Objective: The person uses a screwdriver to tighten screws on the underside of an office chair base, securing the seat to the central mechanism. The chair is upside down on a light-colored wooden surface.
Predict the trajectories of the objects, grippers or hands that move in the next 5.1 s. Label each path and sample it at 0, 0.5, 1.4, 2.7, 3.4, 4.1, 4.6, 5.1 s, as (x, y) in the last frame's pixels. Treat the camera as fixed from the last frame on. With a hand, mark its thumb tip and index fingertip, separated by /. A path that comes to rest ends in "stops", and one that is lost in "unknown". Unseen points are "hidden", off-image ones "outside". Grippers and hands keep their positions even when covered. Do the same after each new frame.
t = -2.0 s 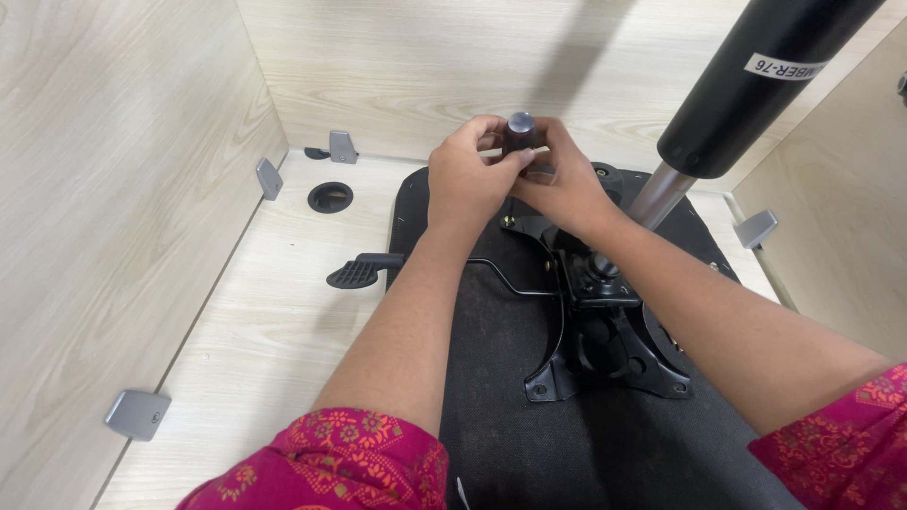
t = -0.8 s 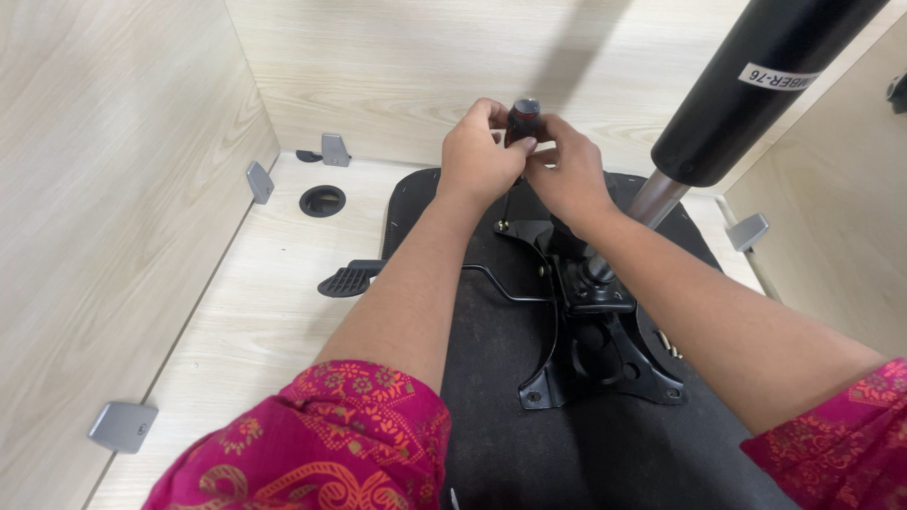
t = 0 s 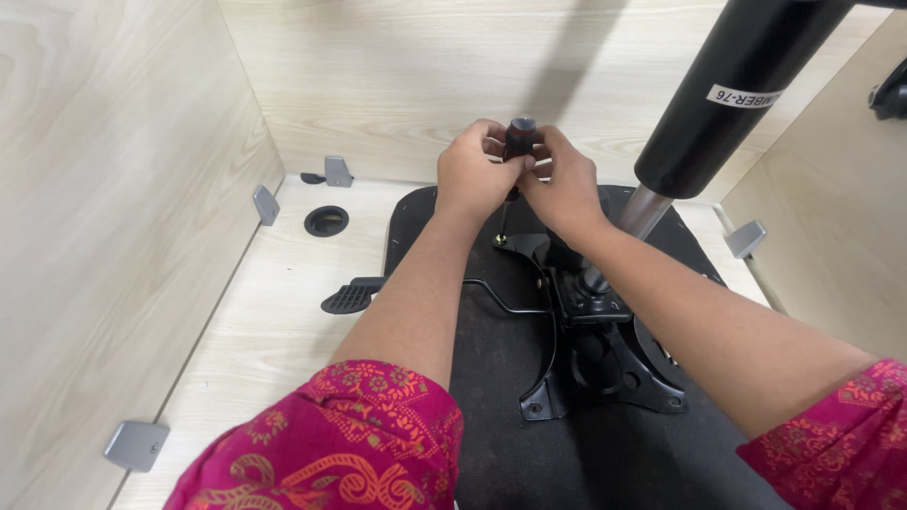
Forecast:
left hand: (524, 166)/(507, 142) (527, 162)/(512, 138) (534, 165)/(516, 133) (526, 165)/(506, 145) (533, 165)/(512, 141) (536, 166)/(511, 141) (528, 167)/(516, 141) (520, 158)/(512, 123)
right hand: (521, 163)/(526, 136) (500, 184)/(527, 138) (515, 172)/(524, 133) (508, 173)/(520, 143) (513, 174)/(527, 138) (509, 177)/(523, 136) (503, 185)/(531, 138) (510, 172)/(529, 135)

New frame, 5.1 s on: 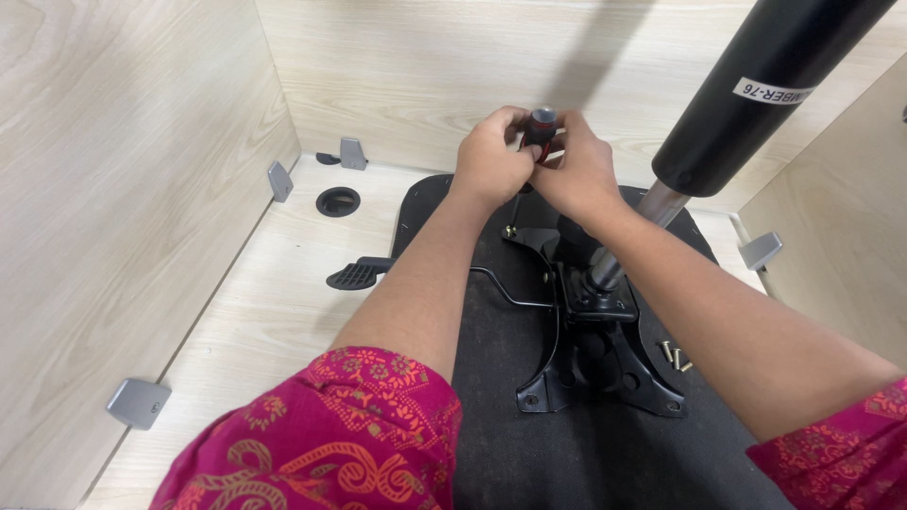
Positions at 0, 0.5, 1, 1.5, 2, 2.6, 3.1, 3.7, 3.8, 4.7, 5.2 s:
left hand: (539, 148)/(534, 112) (548, 163)/(526, 131) (544, 152)/(543, 116) (535, 148)/(537, 109) (551, 160)/(525, 136) (544, 156)/(523, 132) (522, 143)/(523, 121) (545, 158)/(512, 137) (542, 147)/(529, 103) (544, 148)/(521, 107) (532, 144)/(517, 116)
right hand: (528, 161)/(550, 125) (524, 167)/(539, 128) (515, 179)/(547, 140) (533, 167)/(535, 139) (526, 168)/(537, 135) (517, 169)/(533, 131) (526, 153)/(532, 129) (524, 160)/(537, 135) (532, 161)/(536, 137) (531, 157)/(533, 127) (514, 171)/(531, 128)

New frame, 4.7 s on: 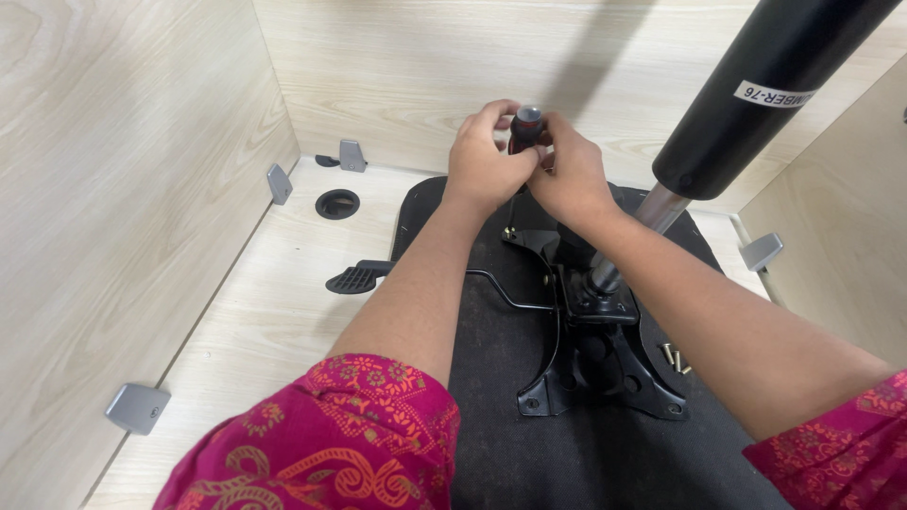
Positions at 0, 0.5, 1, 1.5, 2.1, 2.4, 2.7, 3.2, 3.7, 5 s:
red and black screwdriver: (522, 152) (521, 150) (525, 150) (522, 156) (522, 153) (526, 158) (529, 156) (529, 158) (529, 154) (530, 263)
left hand: (542, 149)/(519, 108) (531, 145)/(515, 117) (536, 142)/(534, 112) (543, 152)/(520, 134) (534, 145)/(522, 117) (549, 155)/(521, 135) (533, 146)/(526, 113) (539, 155)/(523, 130) (524, 146)/(522, 120) (495, 201)/(498, 194)
right hand: (529, 158)/(532, 128) (512, 172)/(529, 129) (528, 161)/(538, 118) (519, 159)/(537, 129) (509, 174)/(537, 125) (520, 165)/(536, 137) (528, 161)/(532, 126) (519, 169)/(538, 134) (527, 161)/(534, 129) (534, 306)/(521, 289)

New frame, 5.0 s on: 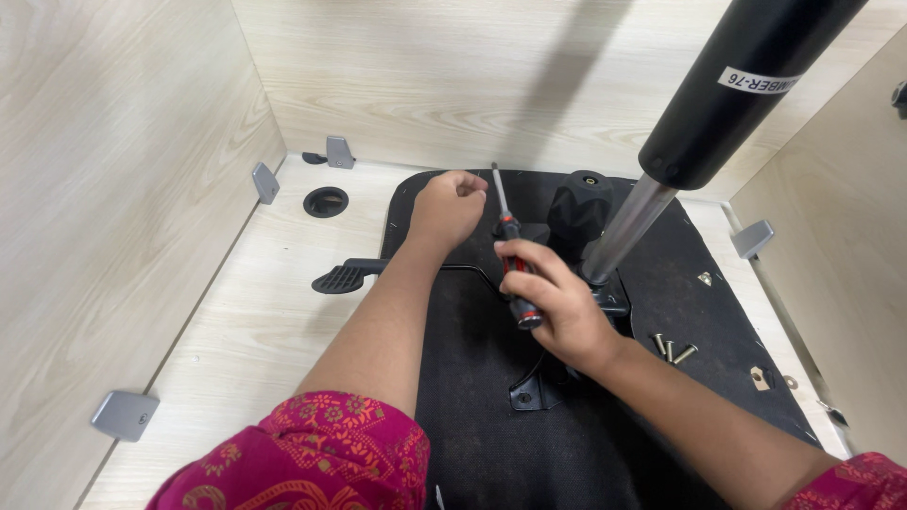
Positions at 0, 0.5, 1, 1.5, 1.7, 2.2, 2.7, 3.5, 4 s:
red and black screwdriver: (513, 258) (539, 255) (534, 249) (533, 245) (534, 244) (564, 241) (594, 266) (646, 292) (618, 290)
brass screw: hidden (505, 230) (508, 227) (504, 223) (502, 222) (497, 217) (581, 332) (659, 353) (677, 359)
left hand: (478, 194)/(482, 187) (487, 236)/(495, 213) (489, 257)/(507, 212) (492, 225)/(500, 226) (490, 228)/(497, 226) (497, 219)/(492, 214) (585, 341)/(580, 333) (653, 397)/(677, 367) (606, 370)/(630, 362)
right hand: (519, 302)/(504, 284) (533, 291)/(523, 275) (529, 284)/(519, 266) (525, 278)/(519, 261) (523, 277)/(519, 262) (547, 259)/(556, 231) (580, 289)/(579, 252) (626, 311)/(623, 282) (601, 306)/(598, 277)

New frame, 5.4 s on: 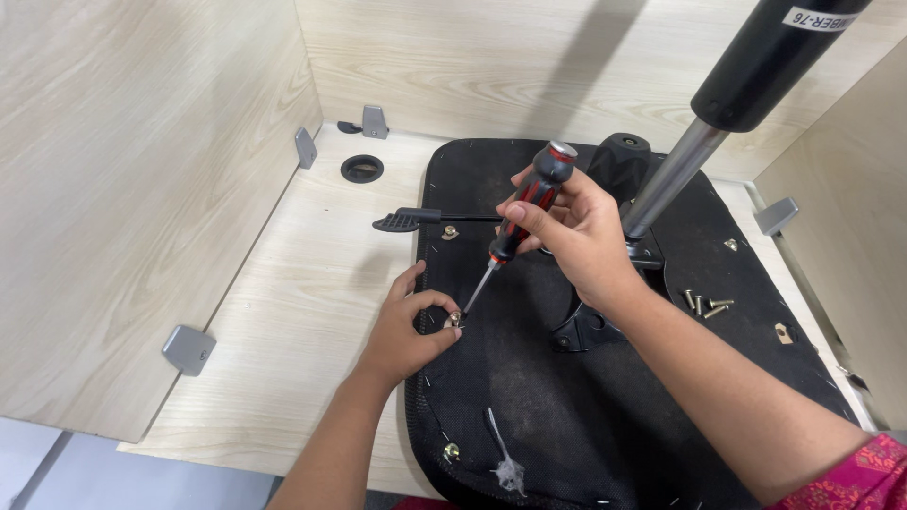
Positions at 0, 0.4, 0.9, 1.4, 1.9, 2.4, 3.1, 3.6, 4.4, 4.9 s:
red and black screwdriver: (522, 215) (509, 218) (502, 219) (471, 225) (473, 225) (465, 226) (474, 235) (473, 227) (465, 233) (464, 227)
left hand: (457, 337)/(453, 315) (459, 328)/(454, 317) (458, 327)/(455, 320) (459, 329)/(454, 319) (461, 333)/(451, 322) (453, 331)/(447, 319) (430, 295)/(432, 289) (450, 242)/(460, 195) (466, 255)/(467, 201) (485, 254)/(468, 201)
right hand: (513, 208)/(517, 183) (496, 220)/(500, 190) (487, 227)/(491, 194) (450, 249)/(472, 161) (456, 246)/(465, 151) (457, 246)/(462, 148) (447, 251)/(463, 167) (456, 231)/(471, 144) (447, 219)/(451, 158) (458, 210)/(464, 151)

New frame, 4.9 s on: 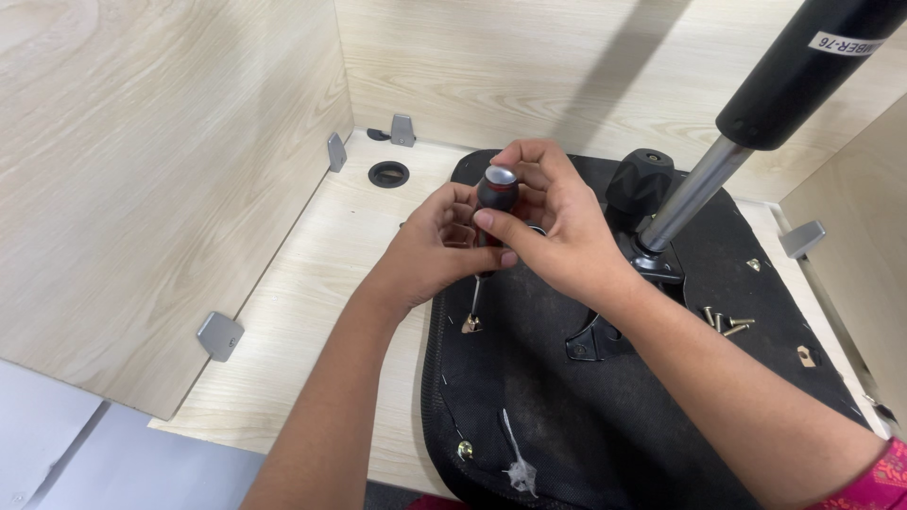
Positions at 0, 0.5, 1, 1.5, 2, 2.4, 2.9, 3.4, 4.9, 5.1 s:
red and black screwdriver: (490, 232) (495, 233) (494, 230) (484, 231) (519, 204) (524, 212) (589, 210) (723, 224) (905, 222) (845, 234)
brass screw: (472, 322) (472, 320) (475, 321) (474, 321) (472, 322) (470, 319) (471, 304) (628, 329) (764, 329) (764, 329)
left hand: (509, 260)/(495, 208) (506, 272)/(499, 222) (501, 276)/(492, 246) (465, 341)/(478, 300) (473, 331)/(479, 320) (474, 328)/(472, 322) (472, 290)/(463, 295) (630, 337)/(620, 331) (719, 360)/(732, 356) (629, 358)/(642, 348)
right hand: (486, 215)/(495, 159) (476, 224)/(506, 158) (479, 233)/(487, 166) (501, 226)/(478, 162) (527, 195)/(533, 120) (530, 204)/(529, 154) (596, 206)/(597, 151) (740, 214)/(733, 144) outside (888, 222)/(877, 151)

